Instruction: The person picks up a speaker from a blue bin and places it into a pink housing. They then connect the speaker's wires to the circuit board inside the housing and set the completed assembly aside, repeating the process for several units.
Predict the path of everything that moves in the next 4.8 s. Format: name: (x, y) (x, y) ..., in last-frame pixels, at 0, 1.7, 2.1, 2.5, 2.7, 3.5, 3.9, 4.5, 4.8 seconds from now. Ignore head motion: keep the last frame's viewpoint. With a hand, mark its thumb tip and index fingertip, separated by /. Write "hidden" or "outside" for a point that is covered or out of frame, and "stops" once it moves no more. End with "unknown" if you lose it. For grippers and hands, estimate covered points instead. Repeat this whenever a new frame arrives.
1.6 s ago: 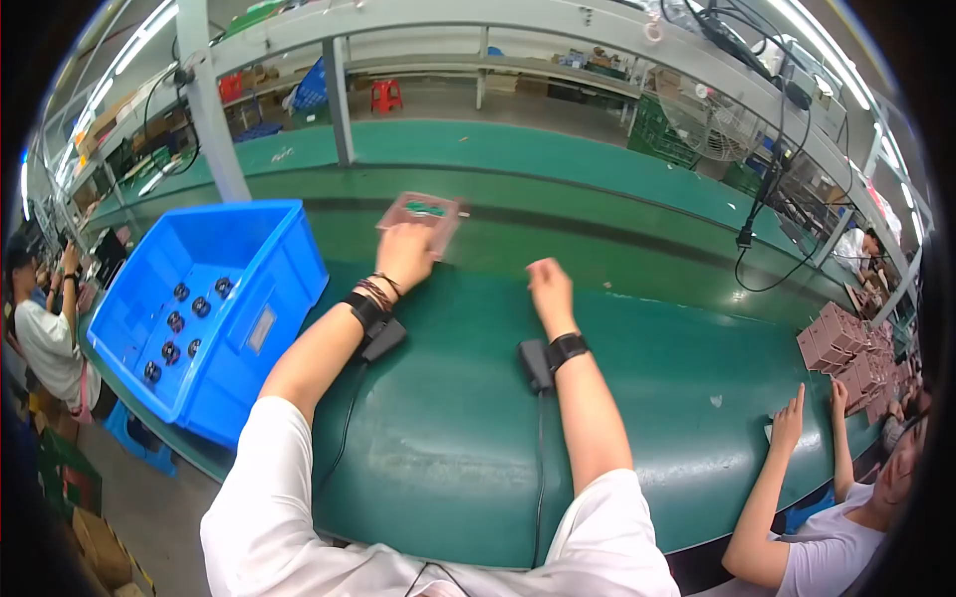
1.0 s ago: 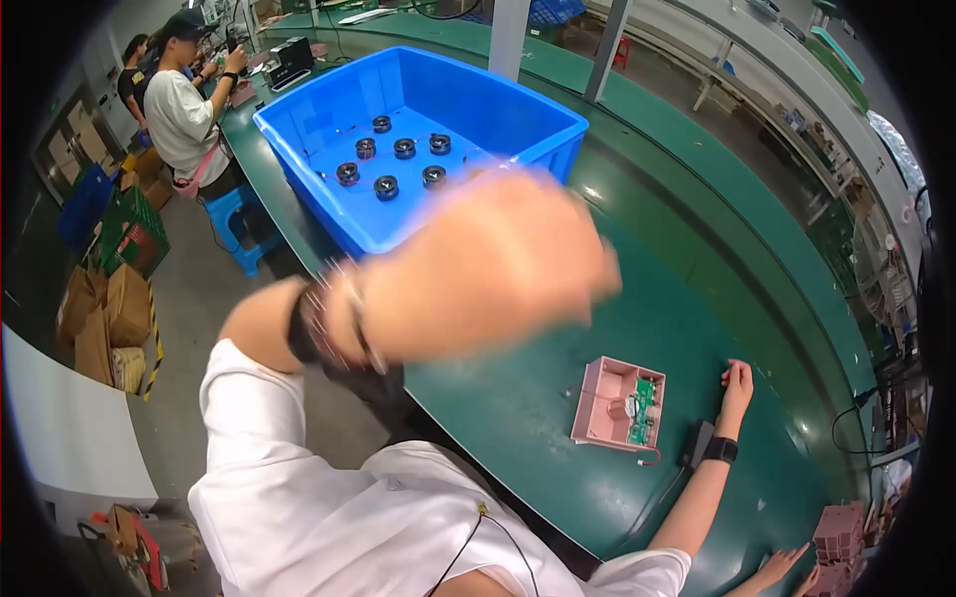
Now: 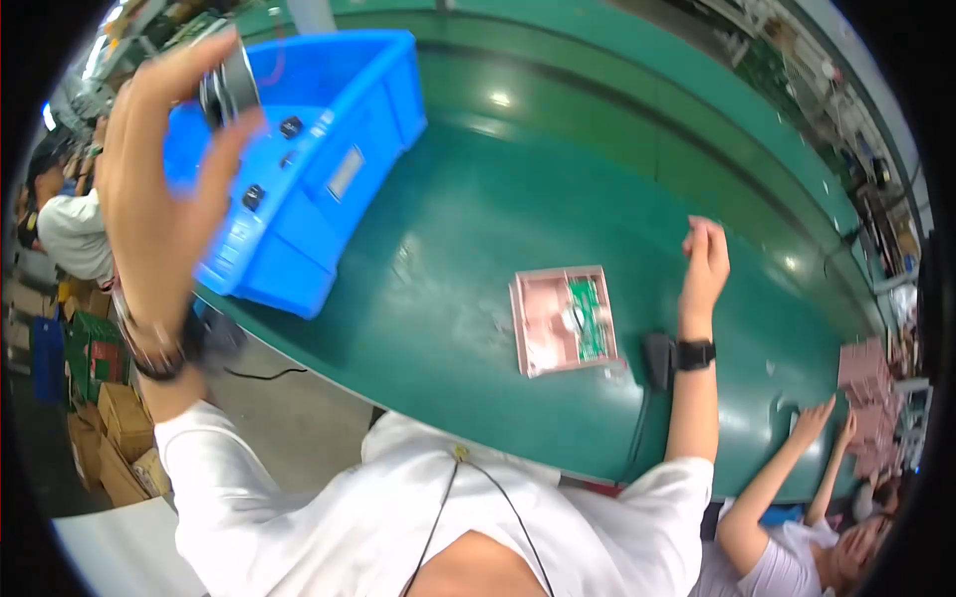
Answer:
pink housing with circuit board: (563, 319) (587, 363) (597, 377) (611, 383) (625, 393) (605, 387) stops
round black speaker with wires: (229, 82) (689, 308) (647, 332) (684, 341) (674, 349) (607, 370) (602, 370) (597, 374) (593, 373)
left hand: (251, 111)/(239, 44) (551, 359)/(591, 318) (538, 425)/(564, 399) (553, 423)/(573, 409) (576, 428)/(589, 410) (559, 428)/(568, 392) (556, 427)/(571, 388) (550, 431)/(586, 370) (543, 434)/(582, 372)
right hand: (699, 224)/(686, 220) (662, 317)/(706, 296) (630, 352)/(663, 321) (661, 365)/(695, 332) (653, 373)/(685, 337) (604, 400)/(623, 364) (598, 399)/(614, 363) (594, 406)/(609, 369) (593, 406)/(609, 366)

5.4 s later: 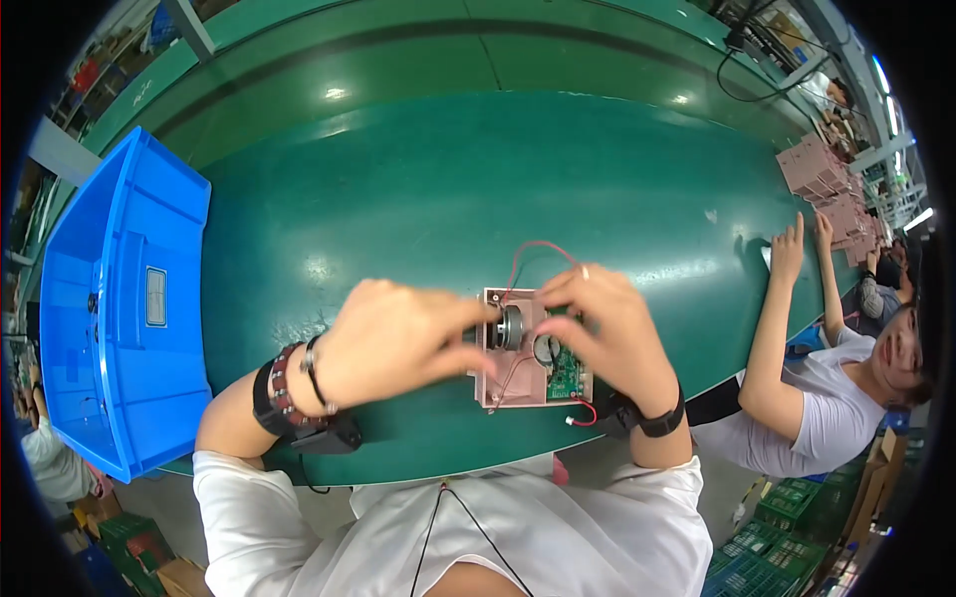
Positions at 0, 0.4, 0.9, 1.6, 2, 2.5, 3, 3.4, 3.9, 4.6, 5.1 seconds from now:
left hand: (481, 371)/(483, 301) (539, 274)/(533, 248) (541, 271)/(539, 265) (548, 298)/(531, 295) (546, 275)/(540, 278) (542, 276)/(544, 284) (544, 280)/(543, 286) (546, 282)/(543, 284) (547, 303)/(546, 269) (524, 294)/(526, 279) (501, 377)/(507, 266)
right hand: (538, 332)/(546, 298) (559, 273)/(582, 258) (559, 275)/(571, 259) (565, 290)/(570, 283) (564, 317)/(569, 310) (557, 322)/(562, 309) (558, 321)/(564, 308) (564, 321)/(570, 310) (556, 318)/(567, 310) (551, 301)/(556, 291) (560, 342)/(558, 305)

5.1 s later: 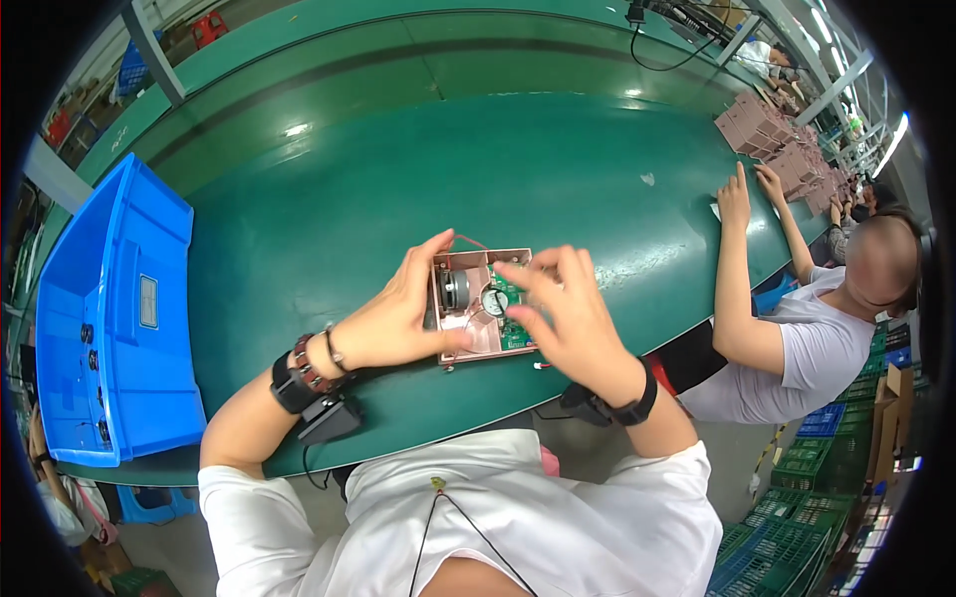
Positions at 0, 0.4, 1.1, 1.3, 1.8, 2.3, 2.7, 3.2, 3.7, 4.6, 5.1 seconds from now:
pink housing with circuit board: (487, 306) (556, 272) (618, 240) (638, 234) (662, 190) (667, 181) stops
round black speaker with wires: (454, 290) (537, 258) (607, 226) (628, 224) (644, 181) (664, 170) stops
pink housing with circuit board: hidden hidden (229, 137) (229, 137) (229, 137) (229, 137) (195, 145) (253, 95) (366, 275) stops
left hand: (465, 344)/(456, 242) (516, 328)/(528, 248) (566, 294)/(596, 227) (586, 281)/(608, 216) (647, 229)/(629, 164) (617, 192)/(606, 131) (260, 128)/(254, 111) (278, 125)/(271, 118) (401, 294)/(401, 285) (101, 293)/(97, 272) (78, 302)/(72, 275)
right hand: (515, 304)/(504, 265) (549, 283)/(555, 225) (594, 247)/(628, 198) (612, 254)/(653, 210) (556, 331)/(585, 297) (568, 334)/(579, 312) (580, 338)/(579, 331) (566, 326)/(568, 319) (457, 189)/(453, 174) (490, 191)/(473, 200) (466, 200)/(451, 202)

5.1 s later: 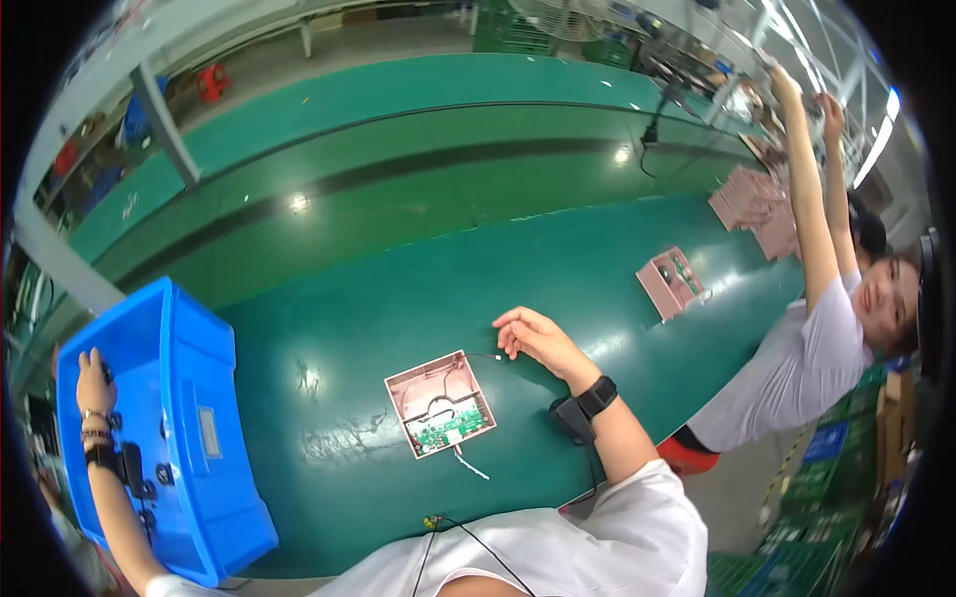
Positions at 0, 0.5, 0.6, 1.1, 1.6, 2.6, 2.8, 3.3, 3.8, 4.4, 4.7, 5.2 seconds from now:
pink housing with circuit board: (441, 404) (441, 404) (441, 404) (441, 404) (441, 404) (441, 404) (441, 404) (441, 404) (441, 404) (471, 454) (481, 479) (501, 454)
round black speaker with wires: (103, 373) (108, 524) (254, 570) (467, 379) (483, 392) (500, 410) (493, 406) (490, 416) (507, 402) (515, 376) (502, 367) (517, 378)
left hand: (97, 382)/(89, 354) (153, 527)/(130, 536) (238, 537)/(215, 551) (471, 385)/(455, 357) (485, 405)/(471, 367) (492, 422)/(497, 382) (491, 417)/(500, 389) (480, 408)/(473, 395) (433, 340)/(425, 321) (431, 470)/(397, 462) (453, 512)/(426, 470) (466, 502)/(459, 490)
right hand: (506, 324)/(491, 324) (466, 353)/(463, 351) (461, 357)/(459, 354) (510, 316)/(508, 309) (509, 419)/(523, 379) (490, 423)/(501, 390) (489, 421)/(500, 388) (486, 428)/(495, 400) (496, 417)/(505, 384) (506, 401)/(524, 353) (494, 396)/(507, 346) (506, 400)/(522, 363)

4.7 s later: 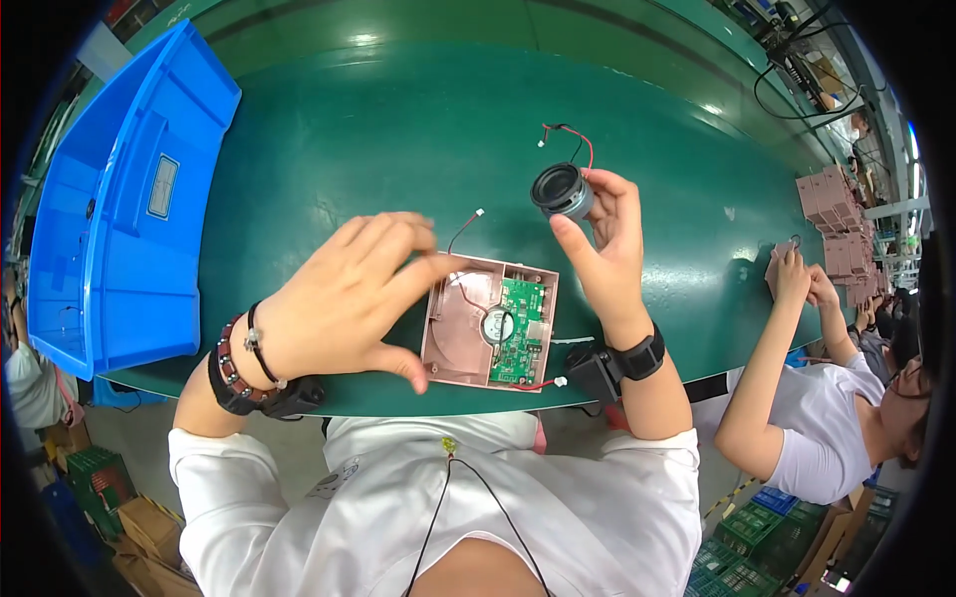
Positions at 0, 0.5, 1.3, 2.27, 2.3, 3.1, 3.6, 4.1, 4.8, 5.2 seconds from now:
pink housing with circuit board: (490, 324) (525, 302) (497, 318) (491, 315) (491, 314) (498, 317) stops
round black speaker with wires: (562, 193) (585, 201) (490, 296) (483, 296) (484, 296) (482, 302) (482, 298) (459, 294) (467, 294) (467, 294)
pink housing with circuit board: hidden hidden hidden hidden hidden (262, 35) (262, 35) (262, 35) (262, 35) (297, 20)
left hand: (433, 363)/(418, 291) (454, 359)/(452, 336) (472, 385)/(426, 383) (456, 361)/(436, 308) (458, 362)/(436, 308) (454, 380)/(463, 317) (443, 373)/(456, 318) (425, 287)/(435, 247) (507, 210)/(501, 192) (291, 44)/(280, 27)
right hand: (540, 226)/(576, 171) (558, 229)/(603, 177) (508, 337)/(511, 277) (490, 334)/(498, 274) (490, 334)/(498, 274) (488, 338)/(489, 272) (486, 332)/(496, 273) (486, 340)/(483, 315) (549, 206)/(538, 191) (535, 193)/(529, 182)

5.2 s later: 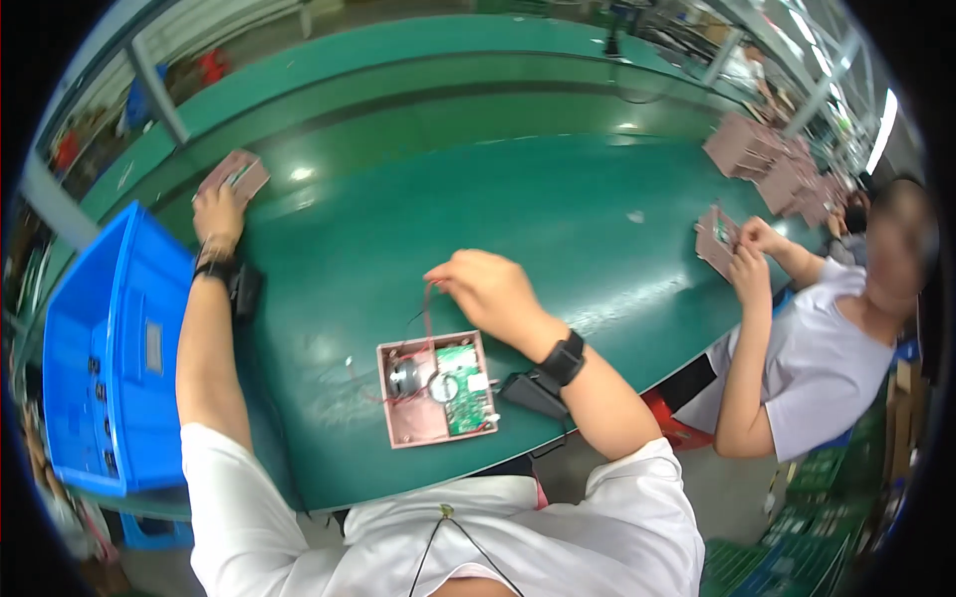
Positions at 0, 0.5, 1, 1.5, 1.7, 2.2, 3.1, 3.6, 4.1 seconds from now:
pink housing with circuit board: (235, 179) (345, 156) (391, 197) stops
left hand: (236, 200)/(223, 187) (318, 184)/(313, 180) (378, 228)/(372, 220) (439, 322)/(429, 308) (433, 319)/(426, 312) (425, 317)/(424, 312) (444, 320)/(438, 320) (446, 325)/(439, 324) (443, 329)/(437, 327)
right hand: (443, 281)/(434, 274) (438, 284)/(437, 276) (451, 303)/(452, 292) (461, 303)/(450, 282) (461, 305)/(450, 278) (470, 314)/(462, 298) (473, 370)/(474, 354) stops

